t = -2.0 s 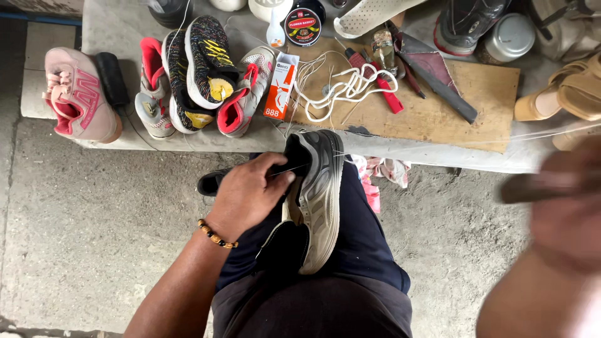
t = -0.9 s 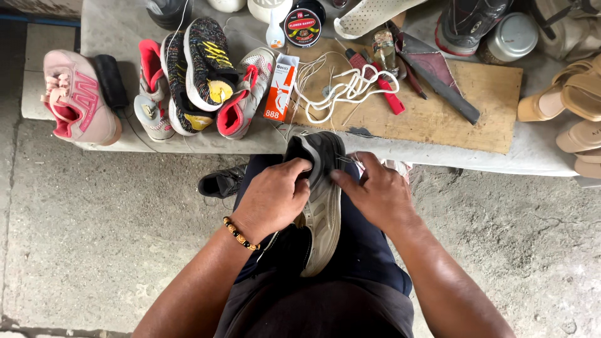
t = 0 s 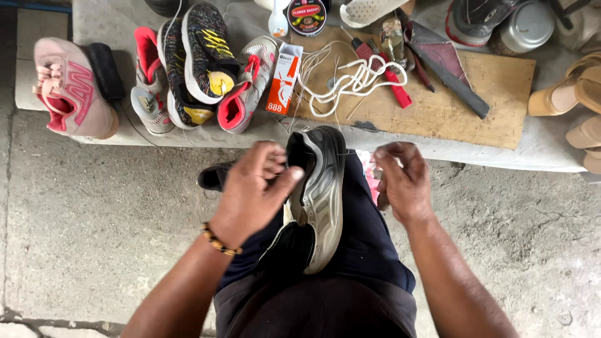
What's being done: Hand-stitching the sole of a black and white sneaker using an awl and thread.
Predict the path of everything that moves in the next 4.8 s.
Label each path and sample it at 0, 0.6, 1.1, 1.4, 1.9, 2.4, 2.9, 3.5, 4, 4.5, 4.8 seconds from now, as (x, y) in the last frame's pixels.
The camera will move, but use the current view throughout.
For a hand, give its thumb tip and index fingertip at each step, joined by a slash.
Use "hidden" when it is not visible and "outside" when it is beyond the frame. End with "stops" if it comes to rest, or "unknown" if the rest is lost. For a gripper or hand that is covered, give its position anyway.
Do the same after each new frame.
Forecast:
black and white sneaker: (316, 200) (299, 213) (300, 213) (299, 213) (299, 212) (300, 210) (300, 209) (304, 210) (303, 210) (303, 211) (298, 210)
stitching awl: (387, 186) (380, 191) (372, 196) (354, 189) (352, 186) (351, 184) (348, 178) (351, 181) (345, 172) (340, 169) (340, 171)
left hand: (299, 172)/(283, 151) (311, 192)/(312, 175) (322, 180)/(317, 164) (319, 180)/(317, 165) (317, 178)/(316, 165) (316, 178)/(315, 164) (315, 181)/(311, 164) (317, 181)/(312, 166) (312, 183)/(312, 166) (316, 183)/(314, 166) (285, 169)/(274, 157)
right hand: (379, 148)/(380, 147) (371, 190)/(364, 182) (370, 206)/(362, 184) (355, 193)/(340, 170) (352, 190)/(337, 172) (353, 187)/(339, 173) (354, 182)/(335, 168) (354, 185)/(338, 170) (349, 177)/(335, 170) (342, 173)/(331, 166) (348, 173)/(333, 161)

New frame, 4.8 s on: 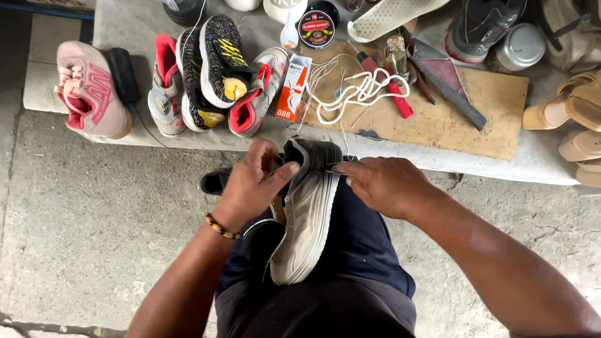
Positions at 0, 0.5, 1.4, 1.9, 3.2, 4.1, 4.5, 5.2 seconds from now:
stitching awl: (346, 175) (343, 173) (342, 177) (343, 178) (349, 176) (357, 174) (359, 183) (355, 171)
thin white stitching thread: (342, 161) (337, 161) (335, 164) (294, 183) (297, 178) (346, 162) (347, 167) (341, 165)
left hand: (293, 170)/(282, 159) (292, 164)/(297, 158) (304, 175)/(309, 171) (275, 179)/(277, 190) (289, 177)/(292, 180) (309, 174)/(317, 165) (305, 174)/(309, 158) (294, 171)/(292, 160)
right hand: (353, 177)/(338, 165) (339, 173)/(344, 170) (343, 179)/(340, 171) (342, 179)/(340, 173) (336, 174)/(343, 176) (332, 178)/(359, 185) (337, 188)/(350, 185) (355, 173)/(346, 166)

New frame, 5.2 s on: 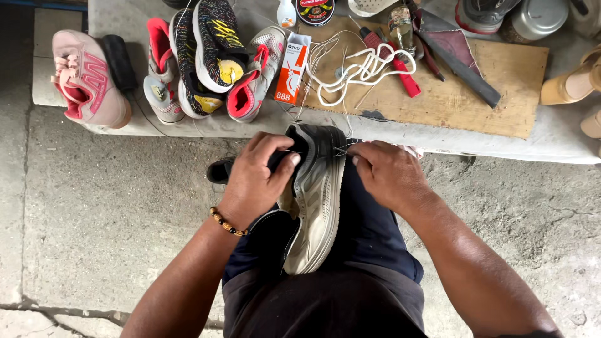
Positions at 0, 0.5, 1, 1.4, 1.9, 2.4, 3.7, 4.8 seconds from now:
stitching awl: (359, 154) (366, 168) (369, 182) (366, 177) (370, 179) (369, 171) (383, 179) (378, 193)
thin white stitching thread: (344, 148) (344, 157) (344, 151) (343, 158) (342, 159) (344, 157) (353, 160) (351, 160)
left hand: (294, 155)/(292, 144) (311, 164)/(302, 149) (313, 190)/(303, 181) (294, 155)/(304, 149) (296, 159)/(308, 147) (297, 158)/(308, 148) (300, 155)/(307, 146) (278, 154)/(267, 171)
right hand: (358, 156)/(350, 149) (359, 168)/(349, 158) (358, 182)/(348, 174) (359, 176)/(349, 169) (363, 176)/(353, 169) (368, 167)/(358, 160) (375, 171)/(362, 168) (374, 168)/(372, 187)

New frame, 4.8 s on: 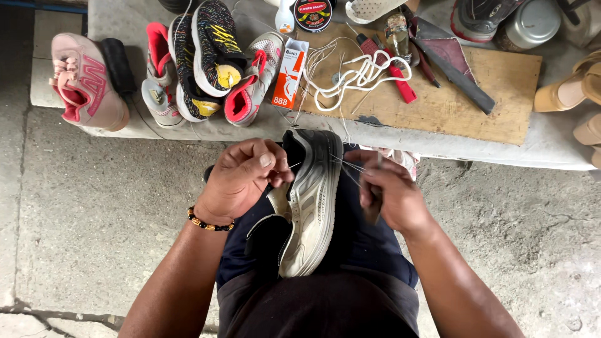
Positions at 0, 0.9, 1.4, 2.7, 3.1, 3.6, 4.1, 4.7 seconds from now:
stitching awl: (374, 197) (349, 175) (365, 168) (364, 186) (357, 178) (352, 177) (355, 174) (347, 172)
left hand: (275, 157)/(264, 174) (284, 157)/(266, 165) (289, 151)/(271, 152) (321, 180)/(320, 171) (320, 184)/(319, 172) (318, 182)/(321, 171) (287, 171)/(283, 159) (300, 168)/(312, 164)
right hand: (370, 172)/(369, 192) (322, 175)/(347, 179) (347, 167)/(352, 160) (363, 188)/(348, 173) (362, 181)/(344, 171) (355, 178)/(336, 169) (357, 177)/(354, 167) (342, 172)/(344, 170)

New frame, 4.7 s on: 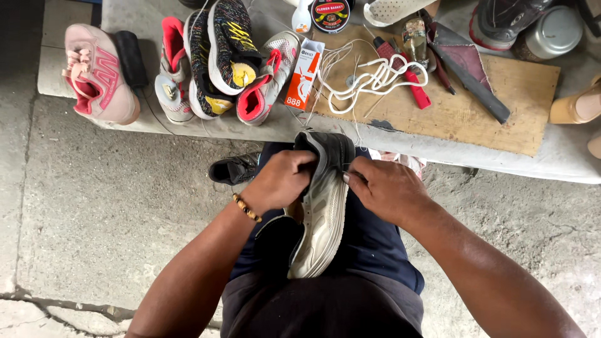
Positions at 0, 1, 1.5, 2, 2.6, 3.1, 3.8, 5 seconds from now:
black and white sneaker: (318, 205) (321, 204) (318, 204) (318, 204) (319, 205) (312, 205) (326, 199) (328, 196)
stitching awl: (357, 176) (367, 189) (370, 175) (376, 182) (427, 218) (579, 222) (388, 176) (366, 172)
thin white stitching thread: (347, 168) (366, 173) (356, 172) (357, 181) (379, 175) (433, 165) (353, 163) (350, 162)
left hand: (310, 169)/(321, 165) (312, 167)/(317, 153) (264, 143)/(264, 130) (272, 149)/(269, 133) (322, 167)/(311, 165) (319, 170)/(318, 172) (328, 167)/(329, 164) (305, 158)/(292, 163)
right hand: (352, 176)/(354, 174) (343, 191)/(358, 192) (370, 172)/(362, 165) (370, 181)/(363, 175) (421, 192)/(424, 194) outside/(578, 157) (373, 173)/(369, 174) (342, 172)/(362, 164)

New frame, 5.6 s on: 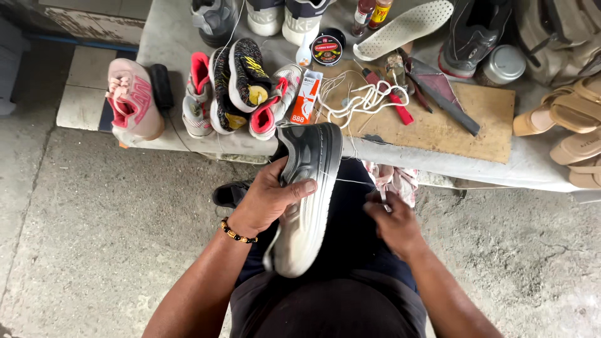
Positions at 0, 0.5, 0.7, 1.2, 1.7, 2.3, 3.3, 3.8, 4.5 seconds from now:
black and white sneaker: (304, 198) (301, 185) (313, 191) (335, 215) (329, 221) (315, 215) (263, 235) (296, 248) (304, 238)
stitching awl: (386, 204) (398, 220) (391, 252) (390, 259) (389, 266) (385, 255) (383, 255) (379, 246) (373, 268)
left hand: (320, 183)/(313, 174) (320, 201)/(313, 189) (316, 204)/(318, 190) (353, 248)/(342, 211) (337, 197)/(343, 188) (324, 241)/(319, 195) (278, 230)/(280, 225) (280, 226)/(290, 228) (300, 220)/(304, 219)
right hand: (368, 203)/(370, 195) (376, 223)/(379, 213) (368, 235)/(362, 221) (368, 244)/(334, 228) (406, 223)/(350, 231) (381, 223)/(354, 221) (367, 229)/(350, 224) (367, 220)/(347, 214) (358, 249)/(340, 242)

